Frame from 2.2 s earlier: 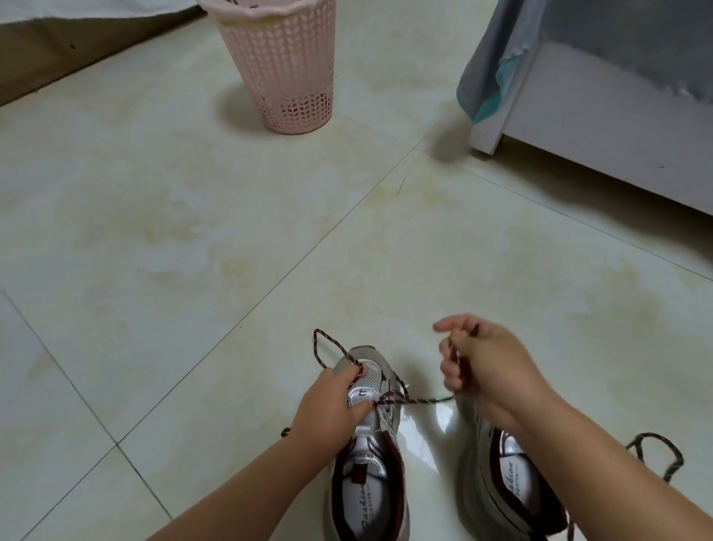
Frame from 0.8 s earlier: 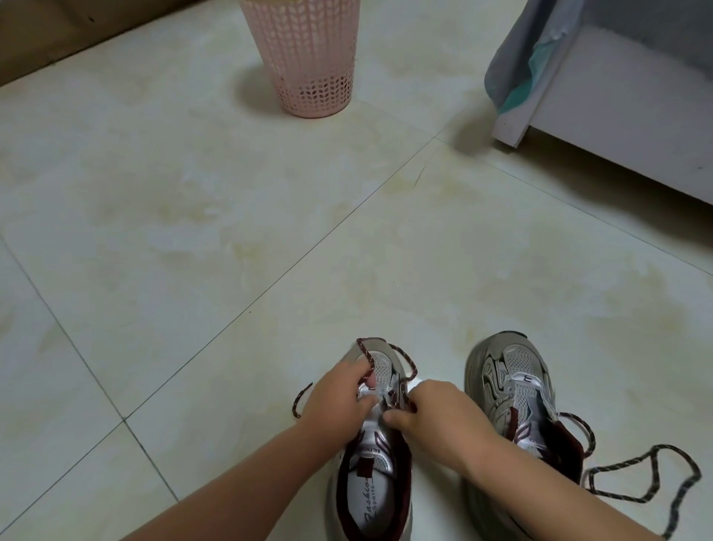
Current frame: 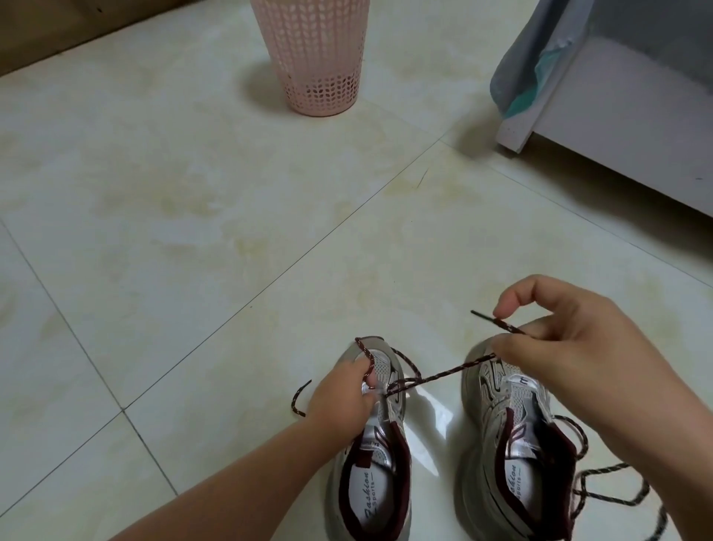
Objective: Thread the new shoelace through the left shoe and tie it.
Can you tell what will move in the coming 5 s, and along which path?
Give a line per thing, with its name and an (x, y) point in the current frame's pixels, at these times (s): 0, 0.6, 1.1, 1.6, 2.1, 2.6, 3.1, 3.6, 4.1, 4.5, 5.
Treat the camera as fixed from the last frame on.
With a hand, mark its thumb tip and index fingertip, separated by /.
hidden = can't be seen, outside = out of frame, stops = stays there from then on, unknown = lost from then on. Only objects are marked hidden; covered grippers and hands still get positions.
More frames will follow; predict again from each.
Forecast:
maroon speckled shoelace: (410, 384) (394, 386) (416, 369) (372, 325) (354, 325) (356, 325) (357, 325) (358, 327) (347, 321) (385, 365) (396, 399)
left hand: (373, 385)/(373, 384) (395, 322)/(400, 345) (338, 351)/(333, 379) (338, 383)/(340, 377) (338, 382)/(346, 384) (347, 374)/(340, 382) (353, 380)/(342, 381) (345, 377)/(333, 391) (371, 425)/(353, 390) (349, 410)/(348, 397) (354, 351)/(351, 355)
right hand: (488, 340)/(489, 324) (392, 349)/(385, 282) (474, 278)/(460, 287) (366, 370)/(370, 366) (364, 393)/(361, 386) (364, 393)/(361, 388) (363, 393)/(365, 387) (369, 381)/(359, 371) (366, 385)/(359, 389) (414, 322)/(411, 344) (424, 348)/(426, 359)

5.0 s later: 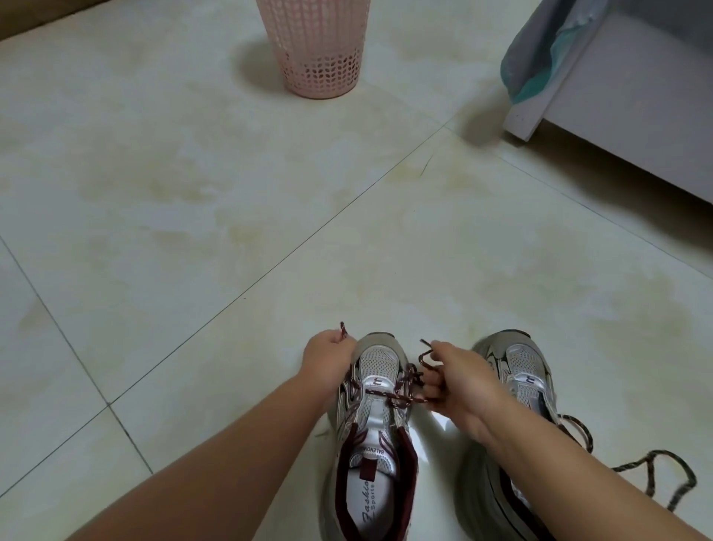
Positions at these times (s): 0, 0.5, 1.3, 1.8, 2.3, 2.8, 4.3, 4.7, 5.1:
maroon speckled shoelace: (396, 396) (415, 356) (428, 381) (422, 382) (425, 389) (417, 413) (441, 402) (451, 385) (423, 348)
silver and maroon left sneaker: (372, 441) (372, 441) (414, 444) (416, 449) (411, 452) (414, 454) (425, 459) stops
left hand: (352, 346)/(350, 351) (373, 324)/(382, 317) (386, 390)/(395, 346) (411, 419)/(407, 344) (411, 426)/(408, 338) (403, 430)/(407, 340) (449, 443)/(433, 413) (442, 414)/(439, 418) (441, 277)/(456, 295)
right hand: (426, 344)/(430, 356) (422, 352)/(425, 362) (475, 358)/(506, 378) (406, 406)/(426, 388) (430, 377)/(487, 404) (413, 373)/(425, 346) (422, 357)/(438, 375) (465, 311)/(457, 324) (465, 334)/(466, 354)

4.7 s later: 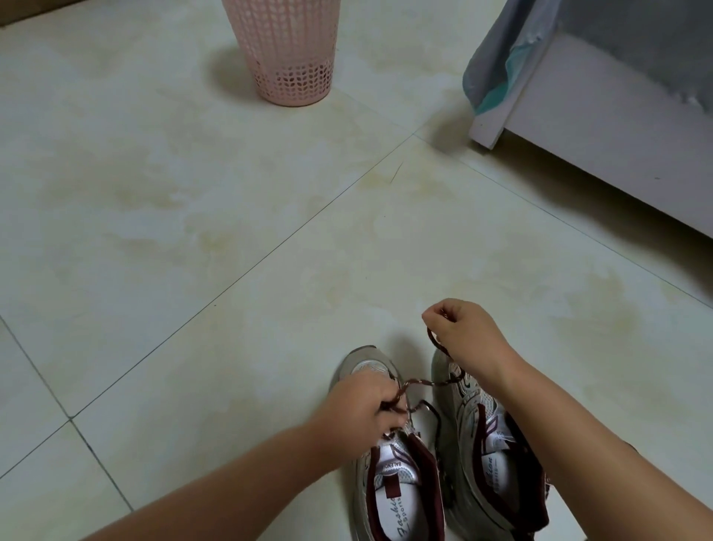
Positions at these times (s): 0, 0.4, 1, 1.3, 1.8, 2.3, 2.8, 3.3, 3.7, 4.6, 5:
maroon speckled shoelace: (414, 385) (377, 349) (382, 264) (368, 293) (351, 250) (297, 365) (373, 452) (367, 506) (298, 454) (359, 445) (366, 454)
silver and maroon left sneaker: (390, 455) (382, 454) (382, 454) (382, 454) (382, 454) (382, 454) (384, 470) (387, 467) (379, 477) (377, 465) (382, 468)
left hand: (406, 413)/(403, 417) (395, 280)/(407, 297) (380, 87)/(432, 97) (363, 69)/(392, 89) (299, 93)/(340, 105) (265, 203)/(288, 239) (367, 442)/(371, 443) (349, 364)/(360, 398) (342, 281)/(366, 339) (365, 384)/(374, 398) (360, 368)/(363, 390)
right hand: (427, 313)/(421, 325) (424, 335)/(424, 354) (379, 345)/(366, 376) (385, 368)/(369, 399) (419, 392)/(414, 419) (401, 377)/(378, 376) (381, 386)/(373, 387) (398, 435)/(408, 414) (364, 415)/(359, 387) (364, 447)/(358, 449) (396, 449)/(388, 400)

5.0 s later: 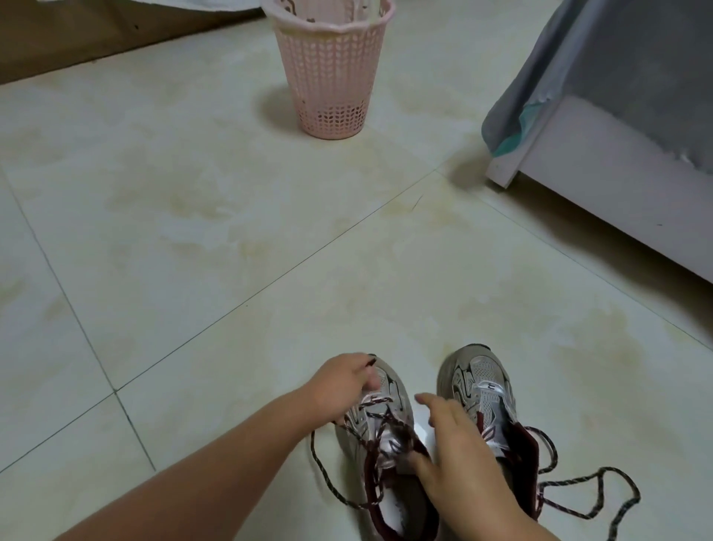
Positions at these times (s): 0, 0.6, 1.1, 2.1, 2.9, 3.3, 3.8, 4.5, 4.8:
maroon speckled shoelace: (373, 441) (448, 235) (412, 230) (400, 403) (415, 405) (422, 404) (396, 403) (384, 406) (379, 405)
silver and maroon left sneaker: (387, 453) (383, 452) (399, 446) (399, 446) (399, 446) (405, 452) (395, 456) (383, 452) (379, 451)
left hand: (374, 366)/(375, 385) outside outside (289, 271)/(299, 280) (365, 375)/(354, 387) (378, 420)/(397, 404) (399, 361)/(409, 370) (373, 415)/(378, 419) (374, 411)/(378, 417)
right hand: (400, 438)/(396, 395) (414, 453)/(406, 413) (416, 336)/(407, 354) (496, 339)/(493, 350) (489, 366)/(481, 383) (471, 361)/(458, 373) (420, 397)/(410, 411) (400, 398)/(394, 407) (396, 393)/(387, 394)

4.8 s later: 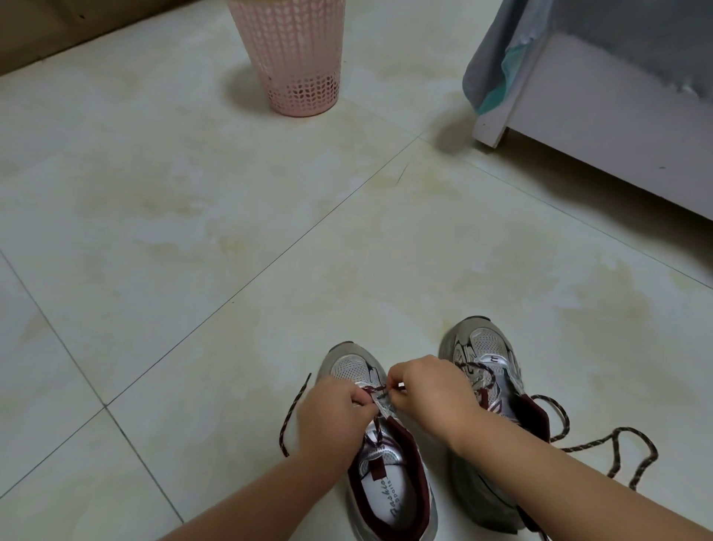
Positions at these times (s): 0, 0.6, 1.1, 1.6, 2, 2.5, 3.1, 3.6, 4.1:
maroon speckled shoelace: (377, 392) (371, 391) (367, 389) (384, 392) (363, 377) (378, 388) (351, 401) (371, 404) (353, 383)
silver and maroon left sneaker: (377, 443) (372, 439) (374, 435) (375, 437) (377, 437) (378, 437) (373, 438) (361, 445) (361, 445)
left hand: (372, 398)/(377, 403) (367, 389)/(373, 397) (359, 383)/(353, 385) (383, 399)/(367, 390) (336, 339)/(320, 342) (376, 387)/(365, 392) (377, 378)/(375, 384) (355, 394)/(360, 381) (325, 337)/(325, 336)
right hand: (393, 377)/(385, 379) (383, 387)/(378, 387) (399, 408)/(406, 402) (393, 408)/(405, 402) (400, 407)/(411, 403) (398, 406)/(412, 400) (375, 410)/(378, 368) (405, 451)/(423, 461) (408, 454)/(368, 434)

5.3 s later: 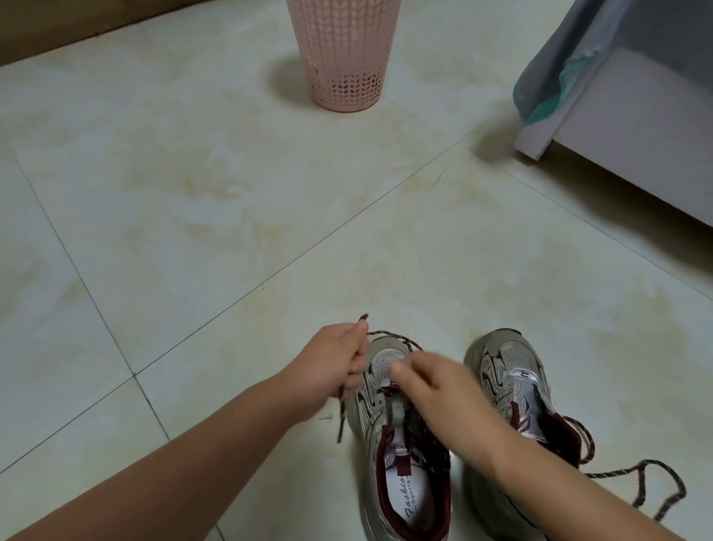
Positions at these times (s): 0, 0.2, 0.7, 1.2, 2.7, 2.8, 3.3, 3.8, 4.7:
maroon speckled shoelace: (381, 335) (387, 331) (405, 346) (386, 386) (371, 383) (375, 388) (426, 404) (394, 403) (415, 398)
silver and maroon left sneaker: (398, 442) (398, 442) (398, 442) (398, 441) (396, 448) (399, 449) (422, 450) (420, 453) (395, 452)
left hand: (367, 320)/(363, 351) (370, 311)/(373, 341) (391, 380)/(398, 385) (366, 383)/(370, 384) (378, 345)/(387, 359) (383, 361)/(393, 368) (378, 407)/(395, 365) (382, 416)/(399, 367) (379, 431)/(383, 377)
right hand: (384, 363)/(398, 387) (348, 399)/(352, 429) (391, 380)/(394, 379) (381, 395)/(380, 393) (393, 428)/(397, 434) (398, 409)/(400, 420) (551, 293)/(567, 321) (405, 403)/(403, 414) (531, 291)/(547, 307)

